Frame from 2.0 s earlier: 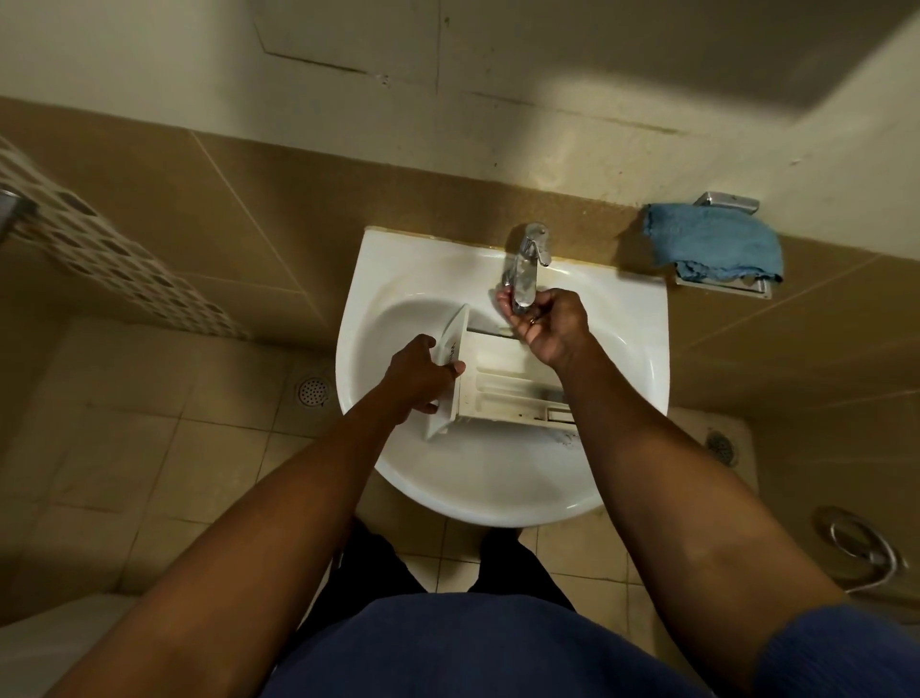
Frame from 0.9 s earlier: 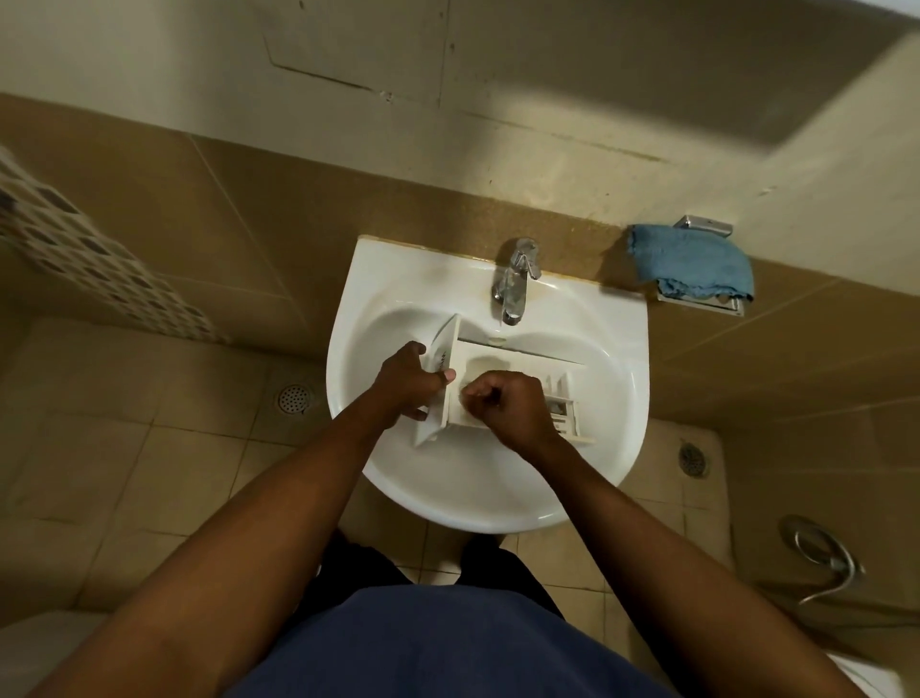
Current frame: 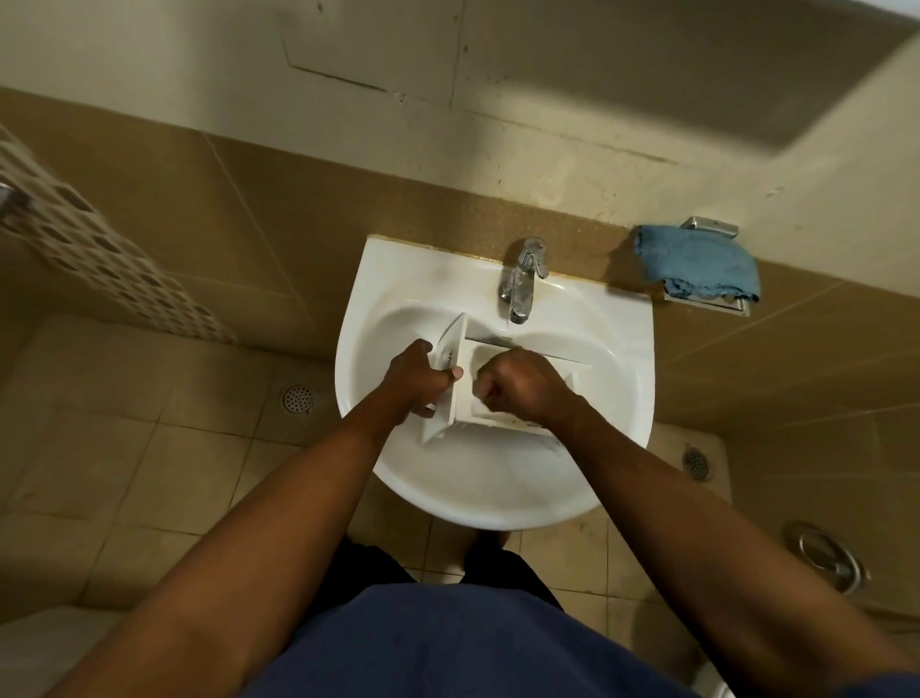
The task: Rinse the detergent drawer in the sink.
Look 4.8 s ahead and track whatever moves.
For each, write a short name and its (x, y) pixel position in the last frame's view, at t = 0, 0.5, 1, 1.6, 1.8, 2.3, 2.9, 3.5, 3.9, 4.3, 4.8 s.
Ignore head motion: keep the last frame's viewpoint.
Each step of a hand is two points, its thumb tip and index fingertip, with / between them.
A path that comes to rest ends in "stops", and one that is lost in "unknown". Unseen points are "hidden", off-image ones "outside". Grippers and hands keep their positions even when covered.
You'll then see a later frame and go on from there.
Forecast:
right hand: (493, 398)/(485, 398) (525, 310)/(501, 307) (479, 421)/(450, 409) (464, 406)/(465, 400) (466, 399)/(468, 399) (466, 402)/(469, 402) (475, 403)/(479, 402) (527, 308)/(499, 301) (518, 324)/(488, 325) (499, 351)/(485, 330) (473, 364)/(483, 310)

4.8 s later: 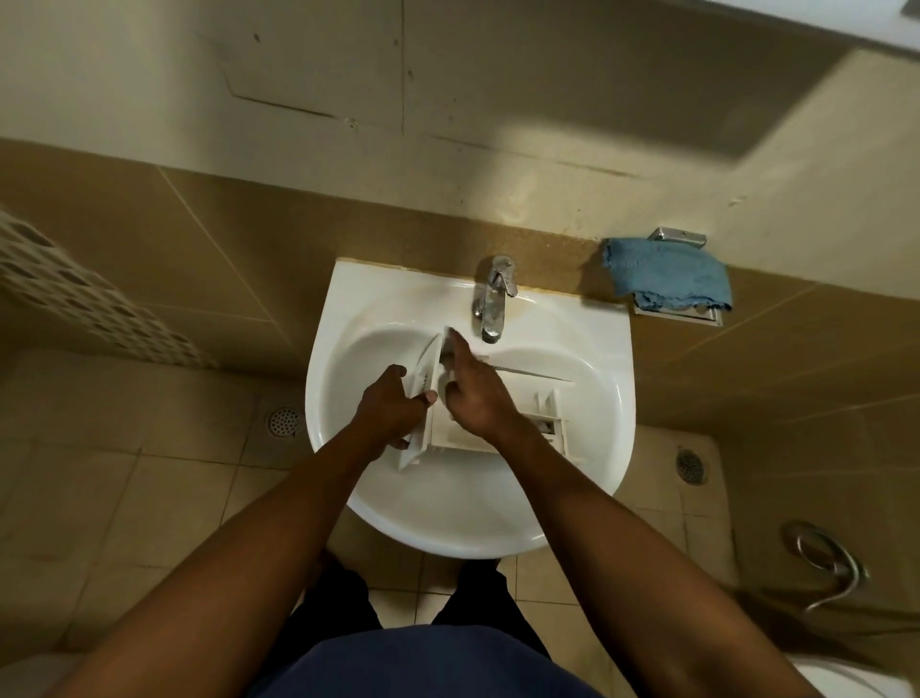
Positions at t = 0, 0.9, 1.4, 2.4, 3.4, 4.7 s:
white plastic detergent drawer: (483, 407) (483, 407) (479, 408) (488, 408) (504, 402) (480, 408)
left hand: (435, 393)/(404, 370) (434, 394)/(398, 368) (434, 393)/(401, 375) (437, 395)/(405, 371) (431, 424)/(439, 385) (441, 387)/(419, 382)
right hand: (447, 386)/(455, 330) (532, 394)/(541, 360) (494, 351)/(471, 332) (437, 459)/(445, 390) (451, 397)/(433, 377) (489, 326)/(465, 323)

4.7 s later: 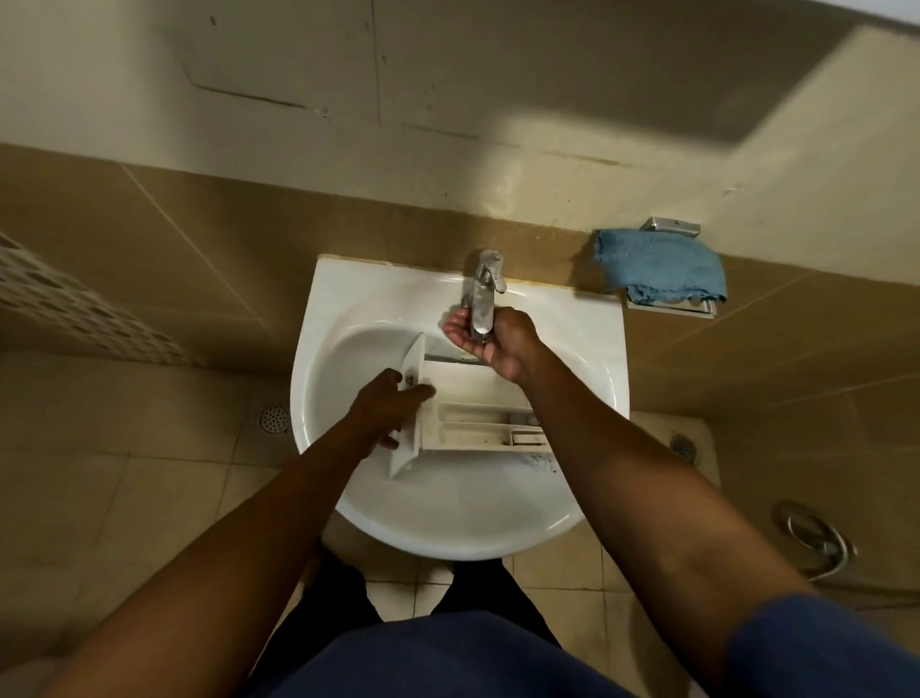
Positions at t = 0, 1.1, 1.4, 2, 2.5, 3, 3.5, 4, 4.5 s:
left hand: (431, 387)/(408, 381) (429, 378)/(414, 396) (427, 379)/(414, 397) (432, 376)/(413, 383) (429, 356)/(409, 384) stops
right hand: (479, 322)/(454, 320) (431, 408)/(438, 401) (474, 392)/(505, 417) (481, 342)/(473, 353) (482, 326)/(459, 328) (485, 349)/(469, 356) (483, 404)/(501, 417) (445, 412)/(462, 421) (528, 332)/(502, 349)

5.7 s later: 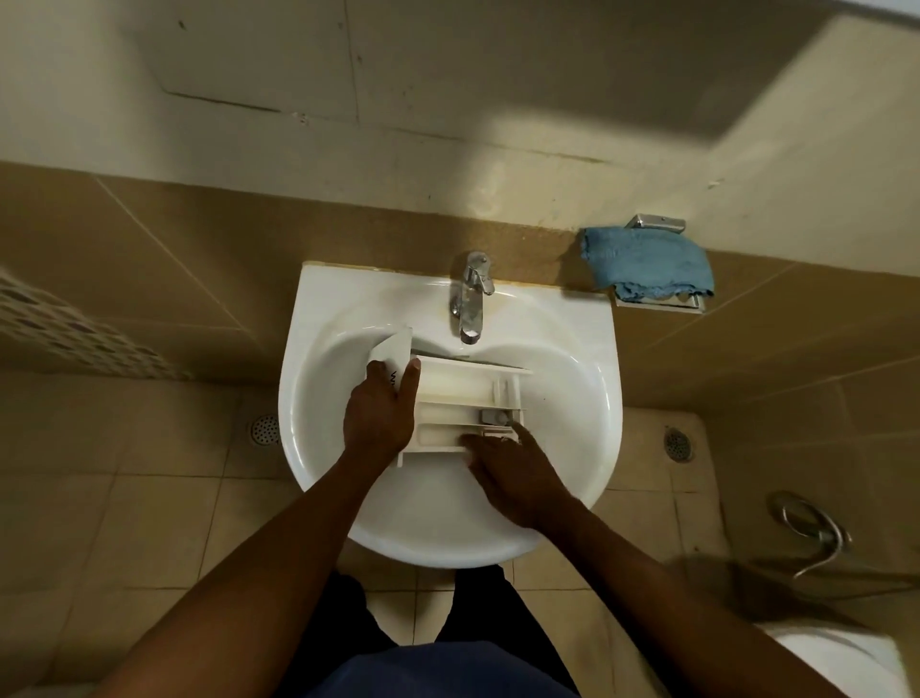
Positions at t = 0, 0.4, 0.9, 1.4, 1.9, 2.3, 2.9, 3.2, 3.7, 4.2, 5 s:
right hand: (467, 461)/(465, 440) (470, 460)/(465, 441) (475, 318)/(445, 326) (473, 339)/(445, 340) (429, 474)/(424, 443) (413, 456)/(419, 436) (480, 456)/(469, 441) (506, 337)/(495, 349) (471, 328)/(440, 331) (480, 459)/(472, 442) (460, 444)/(465, 439)

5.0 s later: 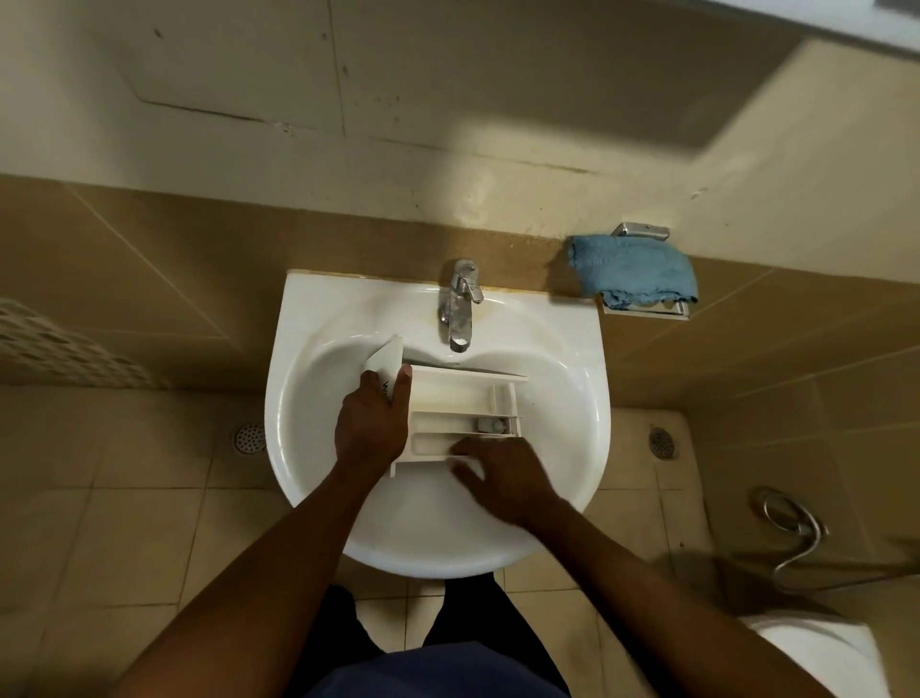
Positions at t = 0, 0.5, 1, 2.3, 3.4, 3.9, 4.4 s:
white plastic detergent drawer: (446, 413) (441, 415) (447, 424) (445, 410) (413, 404) stops
left hand: (402, 365)/(382, 383) (403, 365)/(383, 387) (403, 395)/(387, 386) (396, 452)/(381, 388) (393, 363)/(365, 357) stops
right hand: (451, 453)/(455, 448) (461, 340)/(432, 350) (527, 411)/(539, 368) (535, 415)/(537, 388) (459, 319)/(429, 321) (454, 363)/(427, 386) (420, 417)/(407, 416)

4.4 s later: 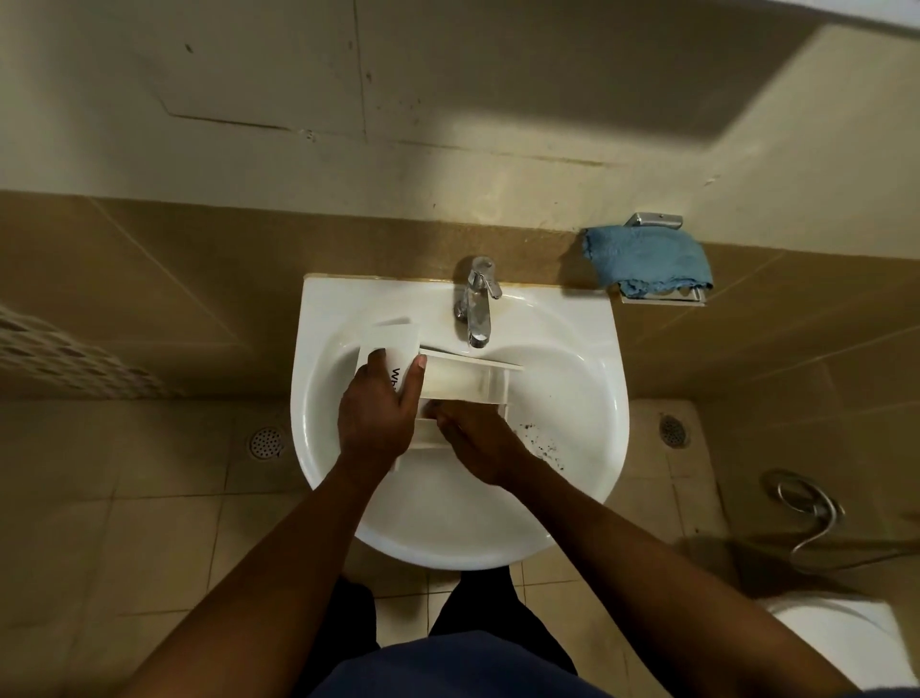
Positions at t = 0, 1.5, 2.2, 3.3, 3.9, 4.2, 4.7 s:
right hand: (444, 413)/(430, 413) (483, 346)/(453, 349) (437, 425)/(440, 410) (476, 323)/(445, 330) (475, 337)/(446, 351) (470, 383)/(452, 405) (458, 421)/(453, 409)

